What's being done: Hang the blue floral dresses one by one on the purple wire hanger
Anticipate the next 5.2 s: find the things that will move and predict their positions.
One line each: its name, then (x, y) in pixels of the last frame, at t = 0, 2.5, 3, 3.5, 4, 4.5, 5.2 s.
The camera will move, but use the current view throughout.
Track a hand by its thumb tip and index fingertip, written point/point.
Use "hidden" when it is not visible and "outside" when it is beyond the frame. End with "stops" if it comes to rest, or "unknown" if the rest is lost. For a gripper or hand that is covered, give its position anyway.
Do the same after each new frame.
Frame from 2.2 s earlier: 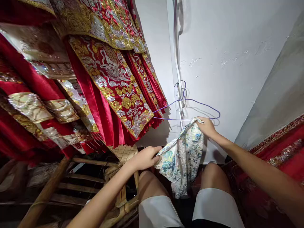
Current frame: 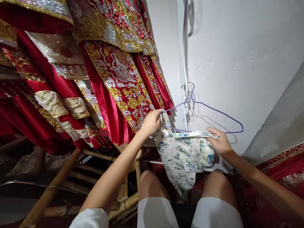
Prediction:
blue floral dress: (183, 157) hidden (185, 140) (184, 145) (176, 144) (181, 148) (187, 142)
purple wire hanger: (197, 115) hidden hidden (183, 111) stops
right hand: (203, 136)/(204, 138) (213, 153)/(203, 135) (214, 163)/(199, 161) (196, 162)/(197, 174) (190, 167)/(191, 171) (201, 169)/(205, 179) (191, 167)/(193, 176)

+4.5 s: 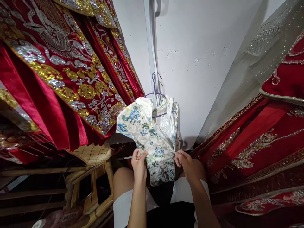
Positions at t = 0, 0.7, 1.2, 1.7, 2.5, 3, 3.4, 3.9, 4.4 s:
blue floral dress: (156, 138) (161, 131) (162, 128) (161, 129) (162, 133) (160, 133) (160, 132) (159, 134) (160, 135)
left hand: (148, 153)/(142, 149) (163, 150)/(163, 148) (161, 131)/(160, 134) (163, 147)/(161, 154) (163, 165)/(162, 167) (163, 166)/(162, 169) (162, 164)/(160, 168) (168, 172)/(166, 175) (158, 136)/(160, 137)
right hand: (174, 153)/(177, 160) (166, 154)/(168, 161) (166, 155)/(167, 161) (168, 154)/(168, 160) (161, 160)/(163, 165) (164, 161)/(165, 164) (162, 153)/(161, 156) (164, 112)/(164, 114) (164, 103)/(164, 105)

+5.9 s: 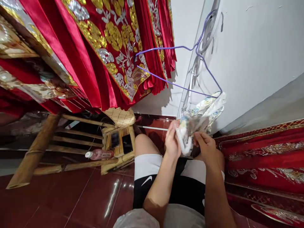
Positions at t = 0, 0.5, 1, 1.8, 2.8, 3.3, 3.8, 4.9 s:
blue floral dress: (199, 120) (208, 136) (210, 152) (185, 115) (190, 113) (200, 97) (193, 114) (158, 145)
purple wire hanger: (188, 67) (188, 67) (188, 67) hidden (198, 68) (207, 45) (206, 55) (170, 126)
left hand: (177, 123)/(177, 128) (235, 135)/(238, 141) (209, 130)/(197, 136) unknown
right hand: (196, 132)/(192, 136) (230, 122)/(222, 124) (208, 140)/(204, 141) (223, 96)/(212, 94) (229, 87)/(234, 70) (279, 61)/(256, 78) (263, 92)/(247, 91) (196, 129)/(200, 109)

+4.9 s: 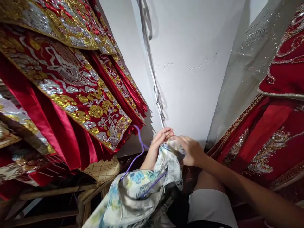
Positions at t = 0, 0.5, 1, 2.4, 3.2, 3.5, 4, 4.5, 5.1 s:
blue floral dress: (145, 187) (162, 141) (161, 145) (173, 136) (165, 143) (169, 143) (170, 144) (175, 139) (173, 144)
purple wire hanger: (144, 165) (155, 106) (159, 115) stops
left hand: (163, 132)/(169, 134) (155, 157)/(155, 151) (167, 172)/(162, 160) (171, 163)/(176, 165) (176, 168)/(180, 172) (172, 166)/(175, 171) (159, 116)/(161, 118) (129, 137)/(132, 140) (129, 142)/(129, 134)
right hand: (176, 156)/(173, 138) (186, 116)/(191, 104) (171, 173)/(171, 174) (168, 153)/(169, 162) (165, 117)/(166, 123) (171, 110)/(170, 115) (167, 125)/(170, 130) (183, 153)/(185, 161) (167, 160)/(167, 168)

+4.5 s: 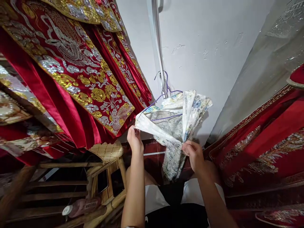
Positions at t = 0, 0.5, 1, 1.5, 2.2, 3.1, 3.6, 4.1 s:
blue floral dress: (176, 130) (173, 134) (168, 159) (185, 151) (175, 150) (164, 140) (156, 137) (162, 140)
purple wire hanger: (165, 103) (165, 103) (165, 103) (165, 103) (165, 103) (174, 102) (173, 101) (176, 101)
left hand: (131, 124)/(133, 127) (130, 129)/(130, 121) (149, 144)/(151, 149) (186, 166)/(196, 169) (159, 155)/(156, 158) (138, 124)/(139, 125) (145, 104)/(145, 107) (142, 101)/(147, 114)
right hand: (182, 144)/(184, 152) (166, 149)/(165, 156) (170, 160)/(172, 169) (185, 140)/(182, 155) (184, 117)/(177, 107) (189, 119)/(183, 118) (180, 125)/(174, 126) (184, 124)/(185, 126)

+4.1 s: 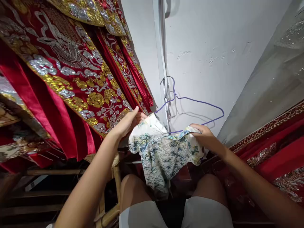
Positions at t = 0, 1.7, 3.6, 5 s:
blue floral dress: (164, 153) (174, 147) (163, 156) (171, 144)
purple wire hanger: (183, 113) (168, 105) (169, 111) (169, 111)
left hand: (144, 109)/(148, 123) (134, 117)/(135, 120) (153, 179)/(160, 176) (175, 177)/(175, 182)
right hand: (189, 135)/(190, 138) (203, 123)/(195, 121) (176, 169)/(178, 177) unknown

